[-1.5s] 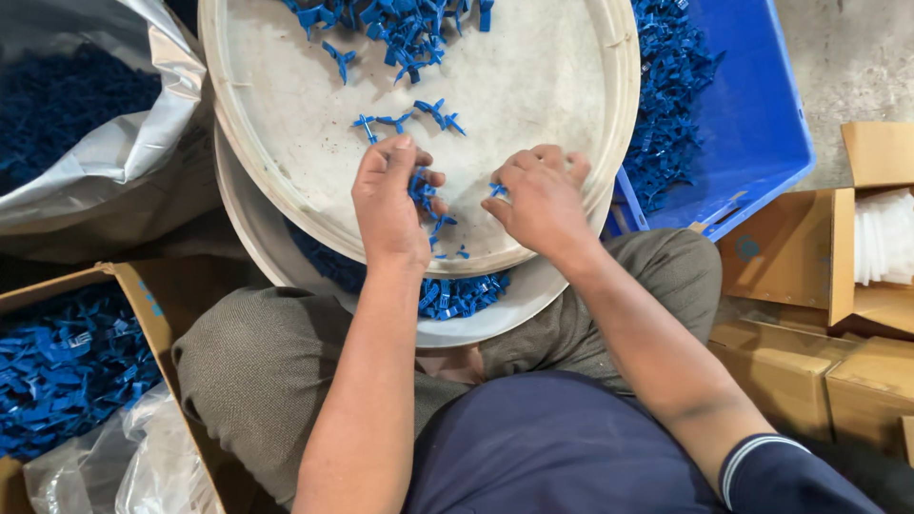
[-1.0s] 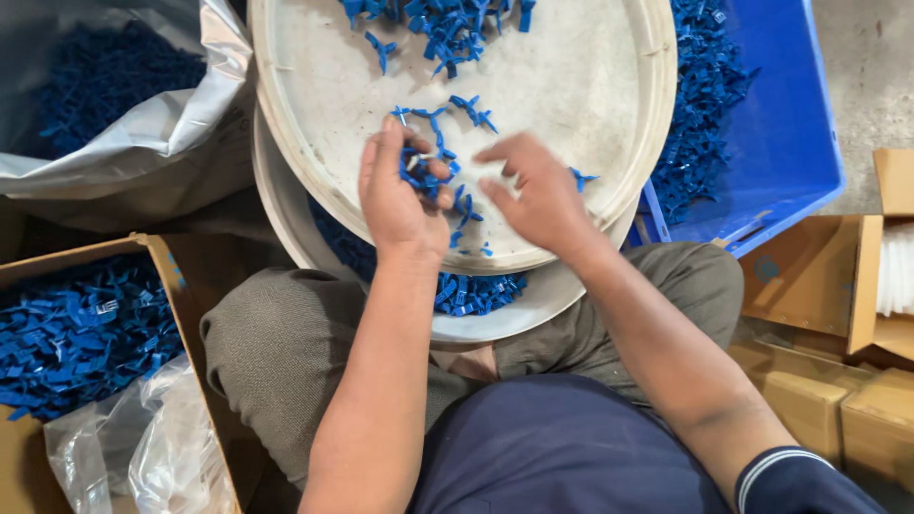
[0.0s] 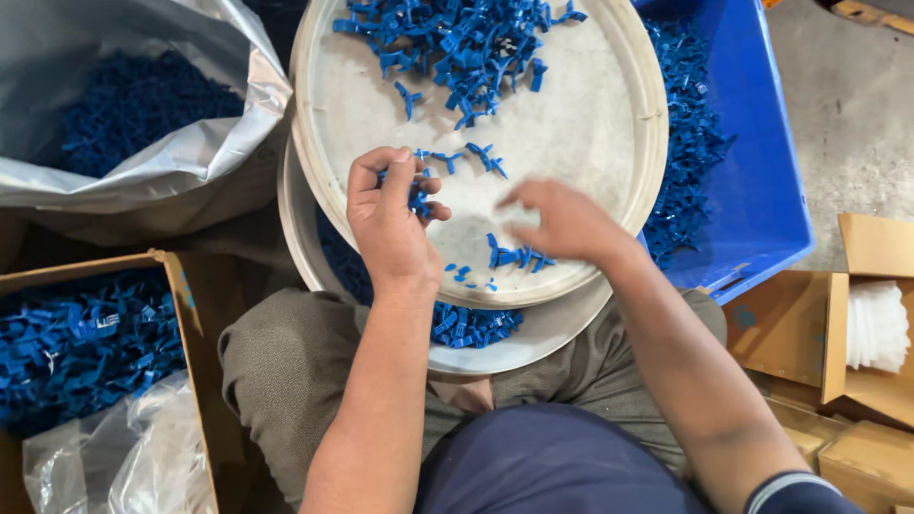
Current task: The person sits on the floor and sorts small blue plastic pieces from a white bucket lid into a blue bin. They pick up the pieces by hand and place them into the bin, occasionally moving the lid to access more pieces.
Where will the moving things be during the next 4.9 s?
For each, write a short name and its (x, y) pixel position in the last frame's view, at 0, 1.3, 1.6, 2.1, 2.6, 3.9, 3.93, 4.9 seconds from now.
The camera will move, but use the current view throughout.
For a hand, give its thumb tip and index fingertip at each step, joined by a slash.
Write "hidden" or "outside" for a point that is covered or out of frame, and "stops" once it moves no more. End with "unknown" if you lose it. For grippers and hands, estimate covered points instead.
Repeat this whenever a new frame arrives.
handful of blue plastic pieces: (418, 200) (418, 201) (409, 189) (427, 200) (445, 203) (413, 194) (414, 193) hidden
small cluster of blue plastic pieces: (517, 257) (517, 257) (517, 257) (517, 257) (517, 257) (479, 307) (479, 307) hidden
left hand: (403, 157)/(399, 161) (382, 159)/(398, 166) (433, 160)/(426, 166) (436, 156)/(438, 166) (436, 154)/(442, 158) (398, 141)/(402, 149) (400, 141)/(403, 149) unknown
right hand: (508, 227)/(503, 206) (469, 148)/(473, 133) (462, 180)/(467, 169) (524, 153)/(529, 142) (482, 177)/(493, 161) (500, 308)/(490, 273) (504, 294)/(498, 260) (501, 312)/(493, 300)

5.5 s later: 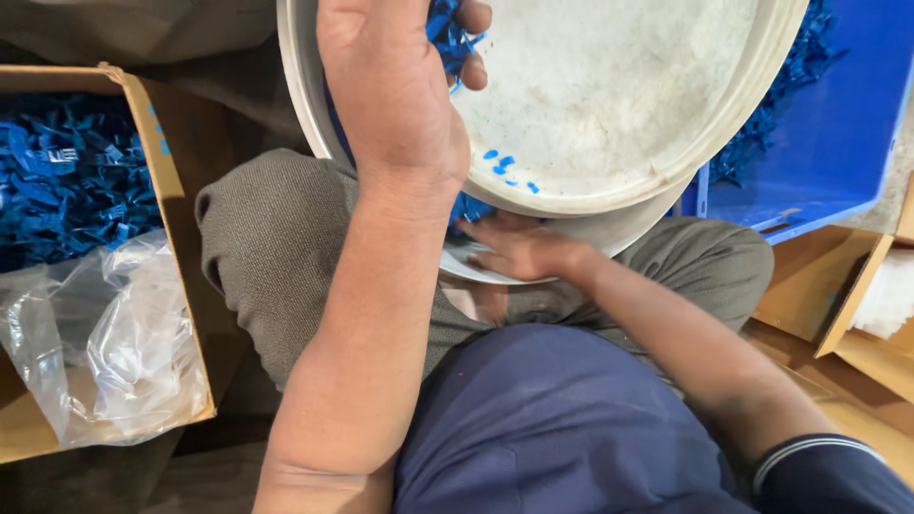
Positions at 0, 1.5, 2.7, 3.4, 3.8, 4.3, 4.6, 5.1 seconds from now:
handful of blue plastic pieces: (450, 40) (396, 13) (523, 249) (542, 210) (531, 196) (536, 206) (544, 213) (542, 187)
left hand: outside outside (564, 209)/(558, 217) (581, 220)/(552, 214) (570, 191)/(551, 196) (562, 161)/(548, 169) (568, 159)/(568, 169) (578, 182)/(561, 185)
right hand: (483, 259)/(468, 234) (588, 172)/(591, 154) (621, 187)/(609, 158) (632, 181)/(601, 174) (560, 218)/(561, 198) (591, 199)/(600, 173) (604, 206)/(614, 188) (589, 212)/(587, 193)

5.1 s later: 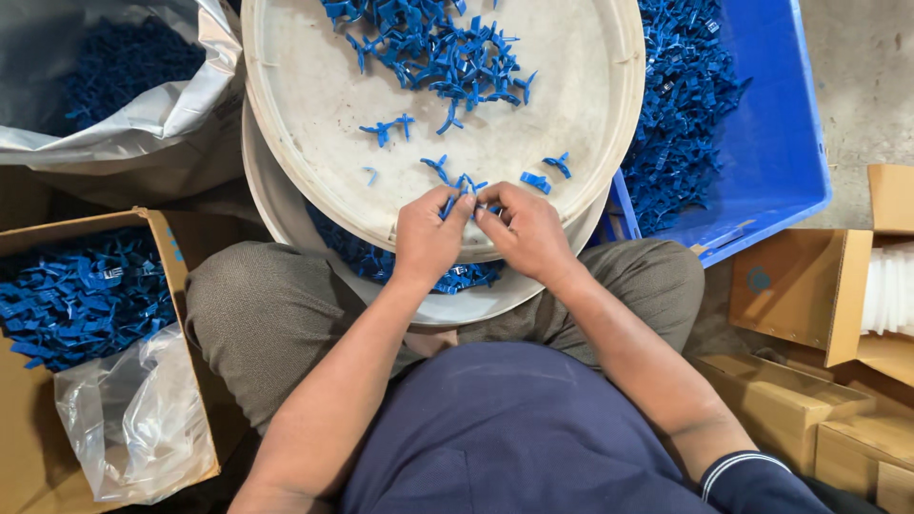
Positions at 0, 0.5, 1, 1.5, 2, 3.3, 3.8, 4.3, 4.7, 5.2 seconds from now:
handful of blue plastic pieces: (448, 208) (432, 221) (454, 222) (412, 210) (448, 204) (417, 202) (438, 208) (422, 196) (416, 188) (416, 172)
small bunch of blue plastic pieces: hidden hidden hidden hidden hidden hidden hidden (539, 182) (509, 203) (478, 268)
left hand: (469, 198)/(463, 204) (440, 181)/(443, 181) (484, 216)/(476, 224) (409, 184)/(410, 162) (479, 212)/(457, 209) (416, 159)/(417, 152) (446, 168)/(447, 180) (421, 161)/(414, 143) (415, 150)/(407, 130) (415, 137)/(406, 126)
right hand: (484, 216)/(484, 204) (467, 186)/(482, 180) (488, 174)/(493, 183) (460, 150)/(450, 152) (459, 156)/(471, 162) (495, 142)/(495, 137) (526, 145)/(530, 147) (526, 206)/(530, 161) (511, 210)/(496, 192) (493, 280)/(461, 263)

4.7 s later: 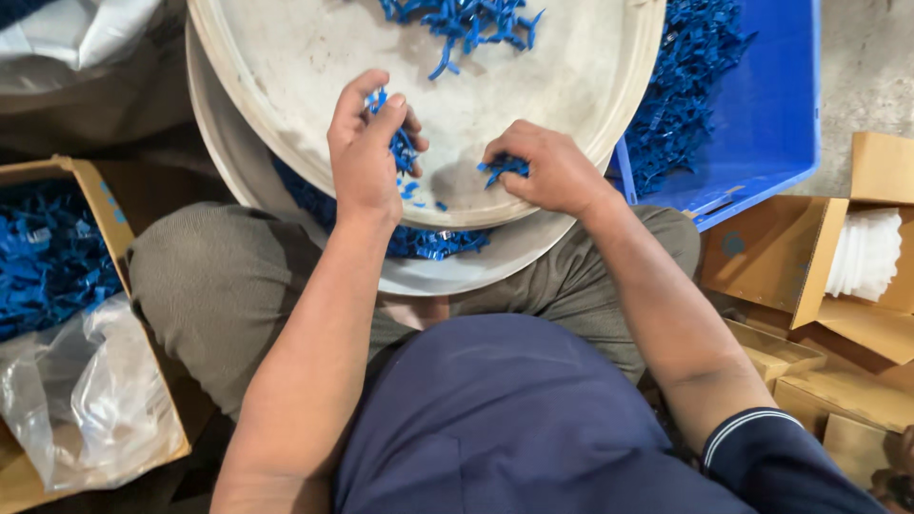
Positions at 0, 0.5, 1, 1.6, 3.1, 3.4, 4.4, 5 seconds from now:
handful of blue plastic pieces: (400, 146) (401, 127) (417, 162) (432, 178) (457, 187) (456, 185) (419, 144) (415, 155)
small bunch of blue plastic pieces: (504, 168) (469, 242) hidden hidden hidden hidden hidden hidden
few blue plastic pieces: hidden hidden hidden (526, 116) (556, 131) (570, 152) (499, 218) (547, 138)
left hand: (400, 99)/(390, 73) (401, 82)/(389, 68) (419, 122)/(407, 104) (454, 138)/(443, 141) (462, 156)/(476, 151) (477, 154)/(476, 150) (415, 100)/(419, 102) (416, 109)/(412, 114)
right hand: (506, 176)/(490, 155) (485, 256)/(451, 236) (523, 77)/outside (532, 139)/(531, 87) (529, 128)/(544, 119) (559, 131)/(555, 130) (471, 227)/(466, 221) (517, 143)/(526, 122)

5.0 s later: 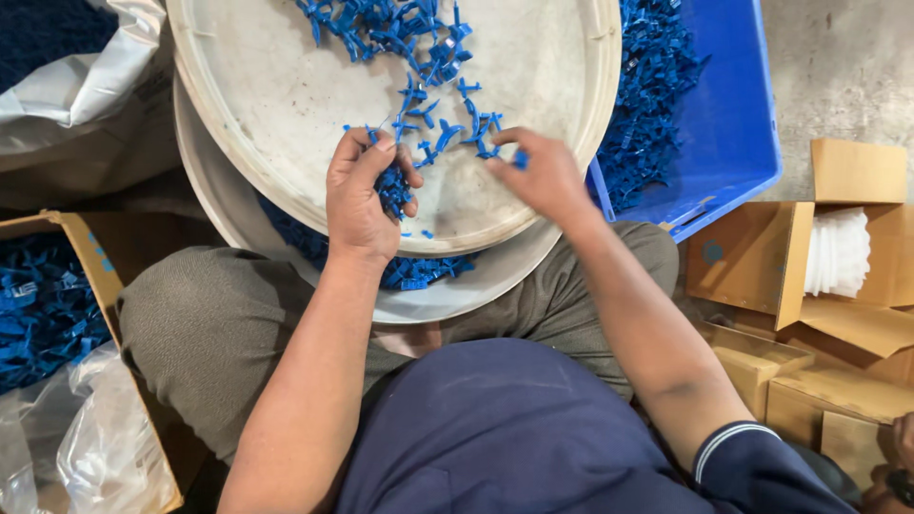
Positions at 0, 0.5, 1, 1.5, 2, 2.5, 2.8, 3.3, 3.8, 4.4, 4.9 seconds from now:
handful of blue plastic pieces: (391, 186) (383, 166) (397, 182) (404, 191) (401, 193) (386, 181) (402, 186) (412, 180) (451, 200) (423, 205) (415, 208)
few blue plastic pieces: (520, 158) (498, 236) hidden hidden hidden hidden hidden hidden hidden hidden hidden
blue plastic sprue with tabs: hidden hidden hidden hidden hidden hidden hidden (467, 107) (467, 107) (482, 106) (466, 168)
left hand: (389, 141)/(386, 146) (374, 125)/(374, 105) (408, 141)/(393, 120) (412, 160)/(396, 153) (410, 151)/(397, 158) (362, 129)/(386, 136) (396, 142)/(395, 146) (451, 166)/(432, 176) (466, 211)/(452, 204) (426, 160)/(431, 170) (435, 160)/(429, 175)
right hand: (491, 165)/(498, 144) (498, 221)/(494, 222) (482, 253)/(472, 233) (499, 154)/(512, 142) (518, 159)/(525, 152) (450, 143)/(434, 125) (467, 155)/(463, 142) (466, 183)/(467, 169) (489, 190)/(479, 169) (483, 116)/(490, 97) (487, 182)/(475, 167)

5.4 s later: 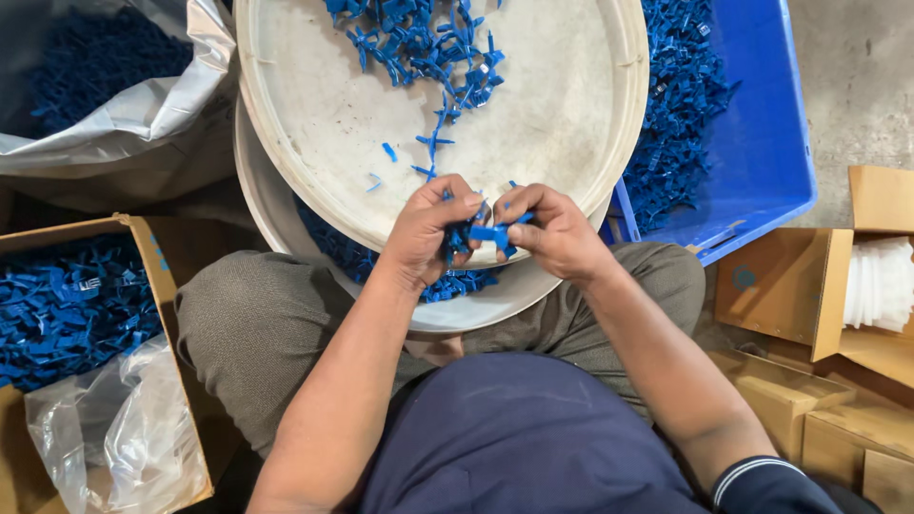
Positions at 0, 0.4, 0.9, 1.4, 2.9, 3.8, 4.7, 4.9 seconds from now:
handful of blue plastic pieces: (458, 236) (419, 179) (412, 177) (362, 174) (404, 187) (430, 204) (407, 173) (408, 177)
blue plastic sprue with tabs: (494, 233) (462, 278) hidden hidden hidden hidden hidden hidden
left hand: (474, 194)/(461, 205) (418, 142)/(421, 126) (416, 136)/(413, 128) (342, 128)/(333, 115) (409, 140)/(404, 143) (445, 171)/(445, 168) (416, 138)/(403, 125) (418, 139)/(407, 126)
right hand: (510, 232)/(513, 216) (488, 281)/(472, 265) (500, 187)/(498, 172) (488, 209)/(490, 187) (475, 161)/(482, 148) (492, 171)/(500, 176) (475, 226)/(473, 216) (475, 228)/(474, 220)

